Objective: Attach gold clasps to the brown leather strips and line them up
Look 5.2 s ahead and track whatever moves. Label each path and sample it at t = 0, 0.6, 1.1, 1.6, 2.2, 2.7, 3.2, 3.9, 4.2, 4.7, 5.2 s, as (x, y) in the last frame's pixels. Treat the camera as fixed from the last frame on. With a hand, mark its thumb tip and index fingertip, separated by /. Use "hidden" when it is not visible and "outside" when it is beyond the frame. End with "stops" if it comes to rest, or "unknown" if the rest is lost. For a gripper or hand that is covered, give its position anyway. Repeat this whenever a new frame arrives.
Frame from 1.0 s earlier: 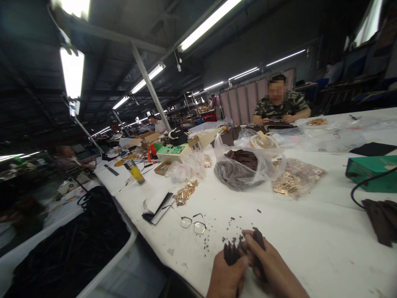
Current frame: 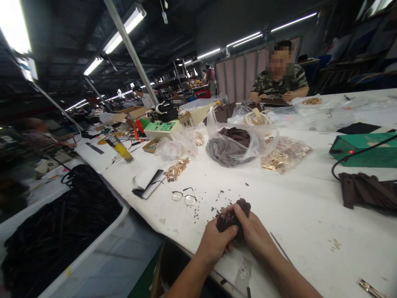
bundle of brown leather strips: (233, 218) (229, 217) (224, 214) (227, 217) (228, 217) (230, 221) (230, 222) (231, 224) (227, 220) (224, 216) (224, 215)
left hand: (239, 227)/(236, 234) (231, 222)/(234, 230) (228, 218)/(229, 227) (233, 220)/(234, 232) (232, 220)/(232, 231) (237, 225)/(234, 235) (239, 227)/(235, 235) (239, 230)/(235, 236) (231, 221)/(232, 232) (226, 218)/(225, 225) (229, 219)/(229, 227)
right hand: (236, 205)/(225, 209) (231, 208)/(227, 216) (239, 209)/(235, 207) (240, 209)/(237, 207) (242, 207)/(239, 211) (242, 213)/(239, 214) (241, 212)/(235, 209) (244, 213)/(238, 214) (238, 205)/(238, 215) (246, 198)/(247, 209) (241, 212)/(238, 210)

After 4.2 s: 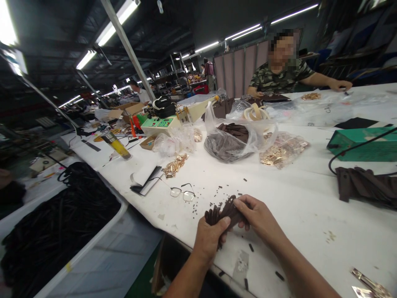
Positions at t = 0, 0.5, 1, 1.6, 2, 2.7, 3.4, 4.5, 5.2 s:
bundle of brown leather strips: (225, 214) (222, 211) (222, 210) (217, 207) (225, 214) (231, 226) (225, 228) (210, 221) (213, 213)
thin metal rod: (279, 244) (279, 244) (279, 244) (279, 244) (279, 244) (279, 244) (279, 244) (269, 230) (241, 193)
left hand: (229, 216)/(230, 226) (224, 213)/(223, 220) (227, 214)/(227, 222) (223, 211)/(223, 217) (230, 216)/(229, 224) (242, 235)/(239, 228) (238, 238)/(239, 236) (219, 221)/(219, 223) (223, 212)/(223, 216)
right hand: (236, 200)/(236, 210) (244, 193)/(244, 204) (239, 207)/(236, 205) (238, 198)/(240, 207) (239, 197)/(234, 190) (235, 207)/(229, 214) (222, 220)/(216, 218) (275, 232)/(278, 237) (234, 196)/(229, 198)

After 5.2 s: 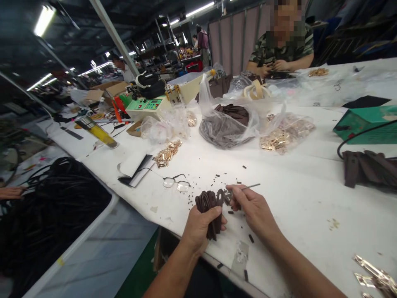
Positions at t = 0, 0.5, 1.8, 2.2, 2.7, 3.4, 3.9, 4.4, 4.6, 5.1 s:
thin metal rod: (244, 188) (244, 206) (242, 204) (235, 207) (234, 209) (237, 205) (257, 194) (251, 195) stops
left hand: (222, 206)/(221, 209) (223, 208)/(223, 208) (225, 207)/(224, 207) (225, 206)/(224, 208) (225, 209)/(225, 211) (224, 207)/(224, 214) (226, 207)/(221, 203) (225, 211)/(222, 200) (224, 211)/(222, 199) (226, 213)/(225, 203)
right hand: (235, 189)/(228, 190) (228, 203)/(218, 198) (231, 200)/(229, 213) (226, 205)/(218, 208) (224, 206)/(219, 207) (228, 204)/(221, 207) (250, 190)/(238, 193) (245, 190)/(233, 194) (243, 191)/(232, 196) (241, 193)/(229, 197)

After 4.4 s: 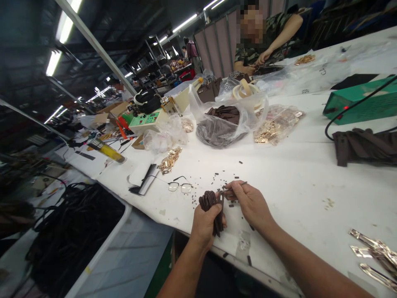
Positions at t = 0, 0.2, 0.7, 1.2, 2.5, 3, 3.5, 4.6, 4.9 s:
thin metal rod: (236, 185) (235, 186) (235, 186) (240, 182) (232, 192) (234, 182) (230, 200) (230, 197) (232, 195)
left hand: (221, 204)/(220, 195) (220, 204)/(219, 195) (222, 205)/(223, 197) (223, 204)/(218, 193) (224, 201)/(222, 201) (219, 200)/(217, 200) (218, 203)/(218, 206) (229, 203)/(228, 212) (222, 202)/(223, 200)
right hand: (234, 182)/(226, 188) (233, 183)/(226, 190) (230, 185)/(223, 191) (235, 180)/(230, 188) (227, 193)/(222, 201) (233, 186)/(227, 185) (223, 202)/(219, 207) (224, 197)/(221, 199) (225, 195)/(223, 199)

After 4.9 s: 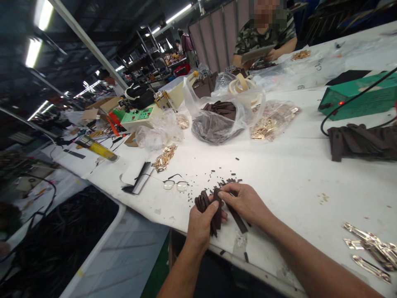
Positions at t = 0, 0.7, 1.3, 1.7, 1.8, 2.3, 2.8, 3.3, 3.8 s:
thin metal rod: (229, 193) (237, 180) (228, 189) (229, 190) (228, 190) (229, 189) (227, 191) (217, 203) (224, 199)
left hand: (219, 201)/(219, 198) (217, 198)/(215, 198) (218, 201)/(217, 196) (218, 201)/(218, 196) (218, 202)/(218, 195) (219, 199)/(213, 195) (219, 200)/(211, 192) (215, 198)/(206, 190) (217, 199)/(212, 195)
right hand: (221, 193)/(220, 197) (231, 179)/(225, 182) (224, 188)/(221, 196) (224, 190)/(219, 201) (223, 191)/(218, 198) (223, 189)/(222, 200) (222, 192)/(218, 197) (217, 204)/(210, 199) (220, 200)/(212, 198)

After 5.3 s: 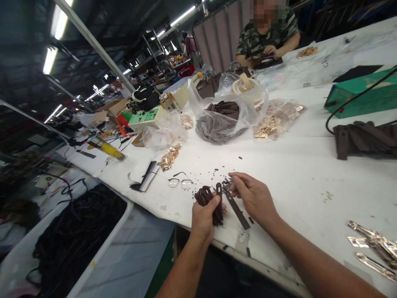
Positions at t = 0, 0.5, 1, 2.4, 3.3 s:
thin metal rod: (236, 178) (230, 196) (229, 196) (234, 180) (233, 186)
right hand: (233, 180)/(227, 179) (222, 197)/(218, 202) (222, 198)/(221, 202) (229, 180)/(223, 179) (225, 186)/(221, 190)

